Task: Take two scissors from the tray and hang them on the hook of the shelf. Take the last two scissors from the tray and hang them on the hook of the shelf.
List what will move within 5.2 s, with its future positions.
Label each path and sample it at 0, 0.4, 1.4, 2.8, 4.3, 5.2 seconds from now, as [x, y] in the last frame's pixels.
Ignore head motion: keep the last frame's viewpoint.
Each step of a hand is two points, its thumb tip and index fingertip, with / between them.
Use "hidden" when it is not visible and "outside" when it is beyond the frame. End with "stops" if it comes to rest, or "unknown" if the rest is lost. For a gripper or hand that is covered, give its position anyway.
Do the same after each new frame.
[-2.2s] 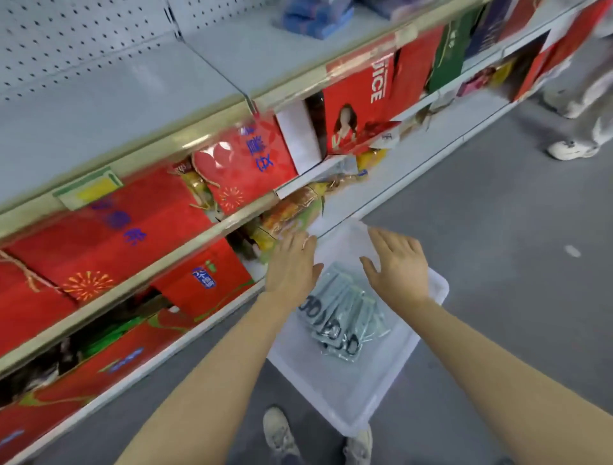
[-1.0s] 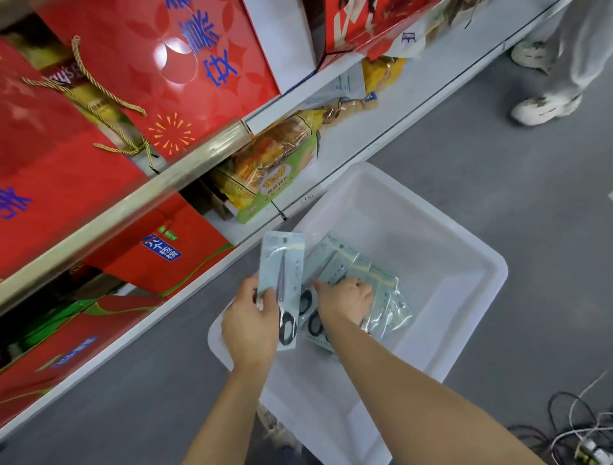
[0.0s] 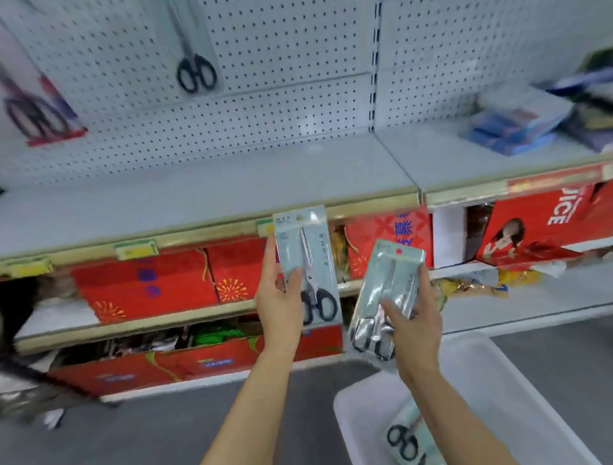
packaged black-handled scissors: [306, 268] [209, 97] [170, 34] hidden hidden hidden
packaged black-handled scissors: [386, 299] [265, 114] [159, 12] [170, 27] hidden hidden
left hand: [299, 269]/[273, 233] [196, 102]/[148, 38] [170, 44]/outside [182, 11]/outside [416, 437]/[407, 422] [416, 424]/[402, 396]
right hand: [383, 299]/[421, 261] [284, 133]/[325, 67] [196, 39]/outside [192, 42]/outside outside/[508, 447] [429, 434]/[438, 435]

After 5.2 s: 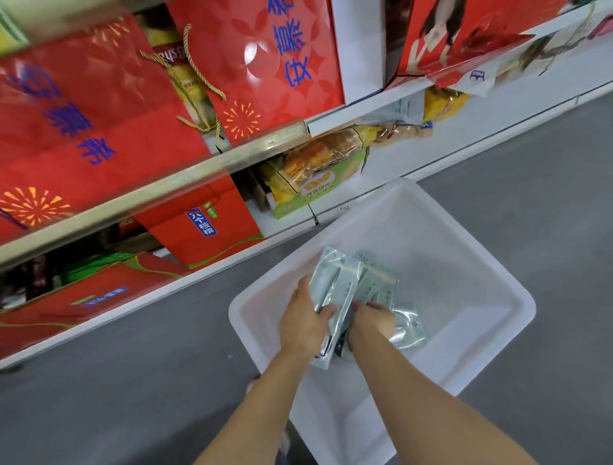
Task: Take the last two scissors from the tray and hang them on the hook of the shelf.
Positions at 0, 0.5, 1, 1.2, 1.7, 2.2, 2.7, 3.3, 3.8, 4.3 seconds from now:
packaged black-handled scissors: [332, 299] [212, 242] hidden hidden hidden hidden hidden hidden hidden hidden
packaged black-handled scissors: [372, 297] [328, 259] hidden hidden hidden hidden hidden hidden hidden hidden
left hand: [334, 302]/[317, 276] [207, 240]/[145, 192] unknown
right hand: [352, 303]/[361, 301] [348, 252]/[359, 240] unknown

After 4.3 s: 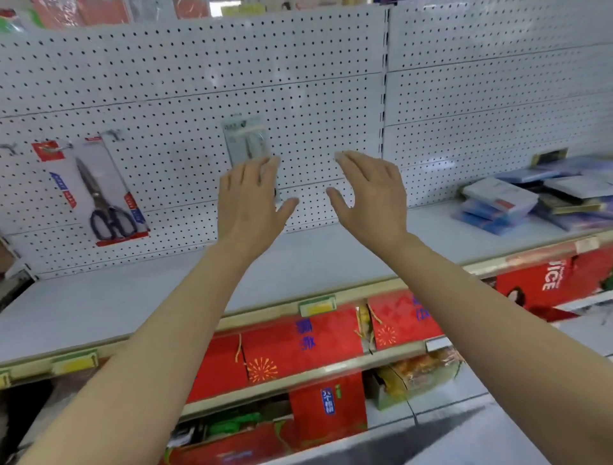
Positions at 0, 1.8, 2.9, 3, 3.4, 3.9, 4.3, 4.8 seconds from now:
packaged black-handled scissors: hidden outside [356, 349] [337, 326] [266, 230] [248, 168] [251, 168] [240, 160]
packaged black-handled scissors: hidden outside [430, 354] [411, 332] [324, 244] [288, 188] [292, 177] [267, 172]
left hand: [294, 196]/[274, 159] outside/[454, 458] [346, 349]/[321, 328] [324, 324]/[292, 302] [255, 226]/[230, 202] [237, 165]/[216, 138] [242, 168]/[222, 143] [242, 174]/[224, 153]
right hand: [332, 185]/[342, 158] outside [426, 358]/[454, 305] [406, 337]/[436, 282] [316, 251]/[343, 202] [283, 191]/[307, 147] [288, 181]/[310, 138] [265, 175]/[281, 134]

